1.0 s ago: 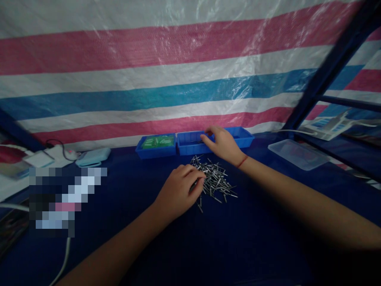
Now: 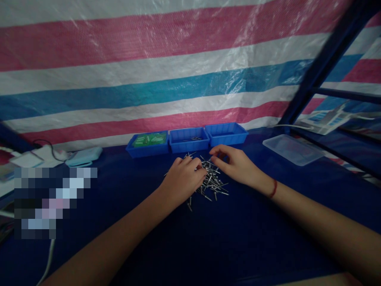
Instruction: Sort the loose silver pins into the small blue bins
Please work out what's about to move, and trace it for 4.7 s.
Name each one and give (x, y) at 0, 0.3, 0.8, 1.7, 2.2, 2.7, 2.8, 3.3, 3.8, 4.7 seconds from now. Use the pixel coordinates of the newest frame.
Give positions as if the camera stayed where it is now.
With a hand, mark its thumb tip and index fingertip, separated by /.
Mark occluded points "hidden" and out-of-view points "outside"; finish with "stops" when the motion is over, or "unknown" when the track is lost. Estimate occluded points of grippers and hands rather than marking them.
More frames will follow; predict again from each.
left hand: (203, 176)/(203, 176) (202, 176)/(202, 175) (202, 176)/(201, 175) (202, 172)/(203, 174) (203, 173)/(204, 174) (201, 172)/(201, 174) (200, 172)/(201, 174) (195, 168)/(198, 170) (200, 177)/(202, 176) (193, 175)/(191, 170)
right hand: (213, 158)/(209, 156) (212, 160)/(208, 158) (210, 163)/(206, 163) (210, 166)/(205, 166) (209, 166)/(205, 167) (209, 166)/(205, 167) (210, 165)/(206, 167) (206, 168)/(204, 167) (202, 175)/(197, 173) (203, 167)/(198, 170)

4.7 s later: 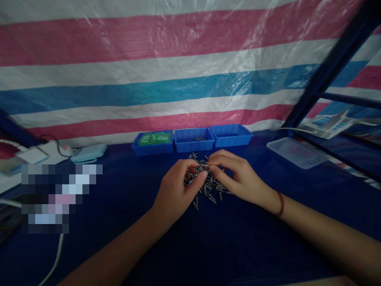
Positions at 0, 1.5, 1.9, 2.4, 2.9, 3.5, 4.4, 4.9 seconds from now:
left hand: (202, 174)/(199, 169) (198, 169)/(201, 165) (201, 167)/(202, 166) (207, 176)/(208, 175) (204, 173)/(208, 170) (201, 172)/(207, 168) (189, 173)/(194, 172) (197, 177)/(202, 175)
right hand: (212, 167)/(206, 170) (213, 162)/(208, 160) (214, 164)/(208, 161) (210, 179)/(206, 179) (212, 175)/(210, 173) (213, 171)/(215, 173) (218, 157)/(214, 153) (219, 156)/(213, 153)

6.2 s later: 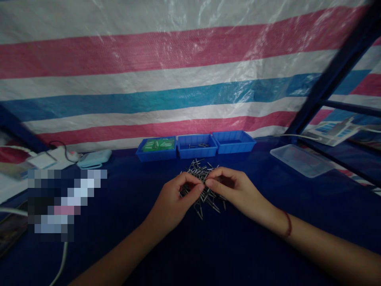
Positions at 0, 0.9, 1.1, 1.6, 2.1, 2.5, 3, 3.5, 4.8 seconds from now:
left hand: (202, 186)/(203, 189) (206, 189)/(207, 187) (203, 188)/(204, 187) (200, 181)/(201, 187) (188, 178)/(189, 169) (197, 174)/(200, 172) (199, 173)/(201, 175) (202, 171)/(203, 174) (207, 174)/(211, 174)
right hand: (206, 183)/(206, 186) (209, 188)/(206, 187) (209, 187)/(203, 184) (205, 182)/(206, 192) (202, 142)/(202, 144) (222, 163)/(217, 163) (221, 168)/(215, 169) (213, 181)/(209, 178) (218, 179)/(215, 176)

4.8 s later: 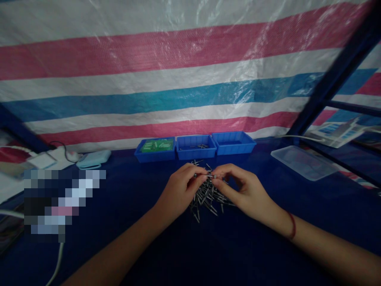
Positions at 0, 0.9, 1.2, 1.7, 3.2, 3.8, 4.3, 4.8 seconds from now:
left hand: (204, 176)/(208, 176) (189, 171)/(193, 173) (192, 176)/(197, 177) (205, 187)/(208, 187) (213, 180)/(215, 179) (208, 178)/(210, 174) (210, 176)/(210, 184) (189, 165)/(191, 161)
right hand: (215, 182)/(213, 178) (202, 142)/(202, 145) (225, 162)/(221, 162) (221, 170)/(216, 168) (212, 183)/(206, 187) (215, 181)/(214, 175) (218, 182)/(220, 186) (191, 138)/(195, 142)

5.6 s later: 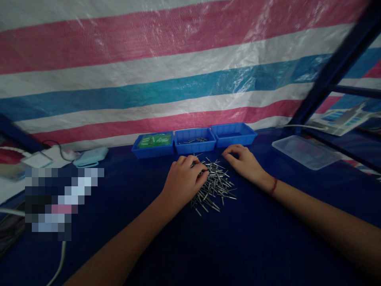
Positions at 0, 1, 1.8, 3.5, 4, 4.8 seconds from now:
right hand: (224, 154)/(222, 158) (211, 173)/(209, 170) (215, 173)/(213, 170) (223, 160)/(222, 155) (226, 155)/(221, 152) (219, 168)/(214, 166)

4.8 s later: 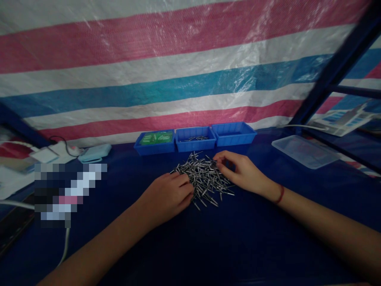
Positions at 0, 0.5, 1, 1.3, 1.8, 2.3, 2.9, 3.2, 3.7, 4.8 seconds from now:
silver pin: hidden hidden (191, 178) (194, 183) (195, 183) (197, 166) hidden hidden hidden hidden
left hand: (190, 194)/(189, 196) (187, 193)/(187, 194) (185, 179)/(188, 182) (191, 186)/(194, 186) (190, 186)/(193, 182) (194, 173)/(190, 166) (193, 160)/(197, 157) (200, 179)/(205, 177) (203, 181)/(204, 180) (201, 176)/(206, 173)
right hand: (219, 165)/(213, 163) (217, 168)/(212, 166) (193, 183)/(191, 178) (195, 187)/(196, 186) (201, 184)/(198, 184) (200, 165)/(198, 170) (213, 156)/(208, 155) (220, 161)/(212, 163) (212, 168)/(206, 168) (209, 170)/(206, 170)

